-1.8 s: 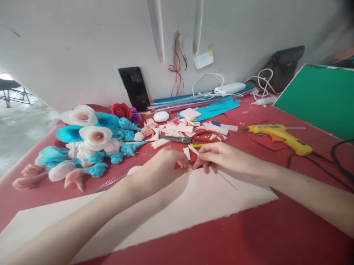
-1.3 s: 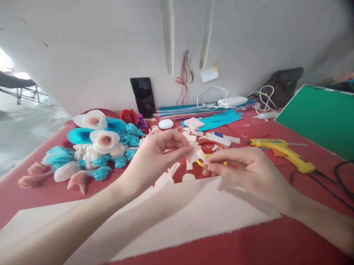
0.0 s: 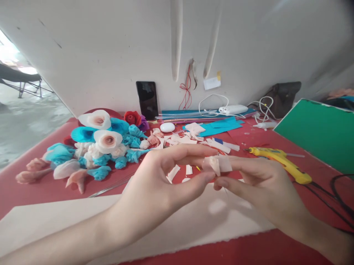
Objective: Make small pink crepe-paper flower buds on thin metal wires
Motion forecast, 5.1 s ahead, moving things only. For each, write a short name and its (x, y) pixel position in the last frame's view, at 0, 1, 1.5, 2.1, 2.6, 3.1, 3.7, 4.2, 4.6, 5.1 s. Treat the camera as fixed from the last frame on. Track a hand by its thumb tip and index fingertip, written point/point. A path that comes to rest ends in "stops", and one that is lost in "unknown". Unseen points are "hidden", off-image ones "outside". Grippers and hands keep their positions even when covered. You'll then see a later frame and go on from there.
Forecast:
pink crepe-paper petal: (218, 164) (216, 169) (217, 168) (219, 169) (217, 165) (220, 168) (220, 168) (220, 171) (220, 180) (220, 185)
thin metal wire with pink bud: (225, 187) (229, 201) (231, 205) (229, 207) (228, 205) (226, 200) (225, 197) (231, 203) (235, 206) (236, 209)
left hand: (212, 175)/(227, 157) (199, 157)/(199, 181) (211, 176)/(225, 185) (220, 184)/(227, 188) (219, 183)/(222, 189) (218, 183)/(227, 189) (218, 185)/(225, 190) (217, 183)/(226, 188) (218, 198)/(229, 184) (209, 193)/(231, 168)
right hand: (210, 178)/(206, 175) (214, 185)/(217, 204) (216, 190)/(219, 207) (214, 195)/(215, 208) (209, 181)/(199, 184) (213, 185)/(214, 199) (213, 186)/(214, 197) (217, 189)/(218, 203) (221, 199)/(233, 216) (223, 197)/(240, 217)

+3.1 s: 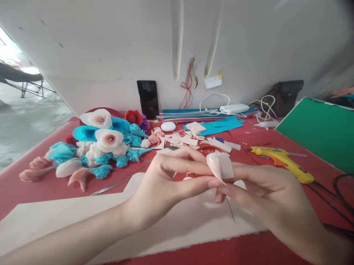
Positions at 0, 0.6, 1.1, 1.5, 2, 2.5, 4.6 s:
pink crepe-paper petal: (221, 166) (221, 167) (221, 169) (221, 179) (221, 184) (220, 194) (232, 203)
thin metal wire with pink bud: (227, 198) (226, 195) (232, 201) (236, 204) (237, 208) hidden (260, 213)
left hand: (219, 181)/(228, 187) (219, 183)/(226, 188) (218, 181)/(227, 187) (219, 196)/(230, 182) (210, 192)/(232, 167) (223, 207)/(245, 195) (216, 196)/(225, 213)
right hand: (214, 184)/(215, 198) (214, 184)/(215, 196) (218, 187)/(219, 201) (222, 198)/(234, 215) (224, 196)/(241, 215) (225, 201)/(240, 216) (232, 204)/(240, 214)

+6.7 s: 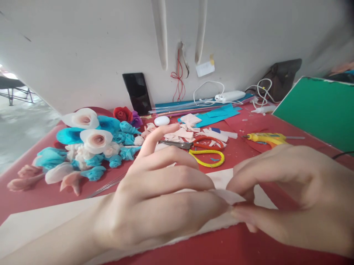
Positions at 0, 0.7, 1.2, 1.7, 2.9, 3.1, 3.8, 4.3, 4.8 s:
pink crepe-paper petal: (229, 197) (229, 203) (225, 199) hidden (211, 182) (200, 167) (212, 182) (204, 172) (201, 173)
thin metal wire with pink bud: hidden hidden hidden hidden (231, 185) (225, 171) (237, 186) (224, 179) (225, 175)
right hand: (225, 209)/(237, 221) (229, 216)/(232, 233) (229, 207)/(235, 225) (246, 191)/(228, 166) (251, 185)/(251, 189) (252, 170)/(250, 174) (235, 202)/(218, 182) (244, 182)/(234, 186) (258, 139)/(247, 119)

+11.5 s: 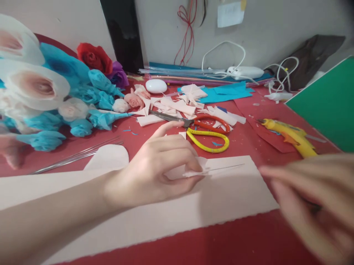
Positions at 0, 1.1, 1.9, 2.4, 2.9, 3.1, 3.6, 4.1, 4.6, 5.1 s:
pink crepe-paper petal: (197, 167) (197, 170) (197, 173) (198, 174) (203, 174) (203, 171) (219, 153) (232, 162) (227, 159) (227, 158)
thin metal wire with pink bud: (220, 169) (215, 168) (214, 170) (213, 171) (222, 175) (221, 175) (228, 177) (248, 196) hidden hidden
left hand: (200, 171)/(196, 179) (197, 168)/(199, 178) (192, 168)/(198, 181) (193, 171)/(198, 184) (201, 174)/(203, 188) (204, 176)/(208, 185) (221, 175)/(224, 164) unknown
right hand: (256, 193)/(239, 184) (222, 181)/(206, 176) (225, 182)/(212, 181) (231, 169)/(219, 169) (206, 184)/(196, 178) (208, 183)/(194, 181) (218, 172)/(214, 187) (230, 185)/(204, 197) (230, 185)/(219, 176) unknown

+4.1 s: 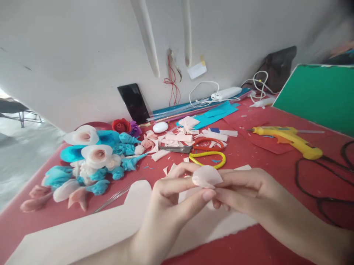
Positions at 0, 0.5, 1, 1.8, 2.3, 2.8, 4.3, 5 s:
pink crepe-paper petal: (207, 177) (203, 176) (201, 176) (199, 174) (200, 173) (196, 167) (182, 152) (193, 164)
thin metal wire with pink bud: (218, 195) (214, 194) (218, 190) (215, 187) (220, 197) (218, 198) (207, 191) (208, 194)
left hand: (216, 191)/(228, 202) (206, 189)/(219, 195) (205, 187)/(218, 191) (204, 186)/(216, 183) (203, 183)/(212, 187) (201, 177)/(203, 196) (188, 157)/(180, 187) (198, 168)/(201, 175)
right hand: (206, 191)/(199, 202) (210, 191)/(203, 187) (233, 192)/(210, 186) (228, 194)/(211, 178) (217, 190)/(219, 190) (225, 185)/(235, 192) (215, 164)/(212, 171) (218, 144)/(209, 150)

